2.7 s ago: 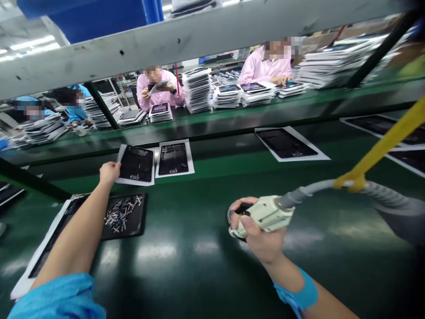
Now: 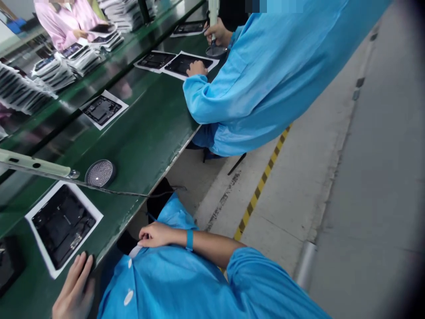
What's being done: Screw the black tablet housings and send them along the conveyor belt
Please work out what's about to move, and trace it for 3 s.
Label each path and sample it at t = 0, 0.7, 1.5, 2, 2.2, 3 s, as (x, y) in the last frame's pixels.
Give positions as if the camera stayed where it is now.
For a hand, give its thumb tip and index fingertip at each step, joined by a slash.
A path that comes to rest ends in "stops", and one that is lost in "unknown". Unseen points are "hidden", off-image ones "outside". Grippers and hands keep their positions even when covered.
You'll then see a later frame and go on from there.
round perforated screw tray: (100, 174) (100, 174) (114, 177) (110, 191) (109, 193) (111, 181)
left hand: (90, 282)/(88, 260) (94, 279)/(95, 261) (54, 208)/(65, 207) (59, 207)/(71, 206) stops
right hand: (138, 249)/(139, 244) (130, 256)/(130, 254) (119, 188)/(114, 166) (122, 200)/(110, 177) (125, 205)/(107, 180) (119, 190)/(113, 171)

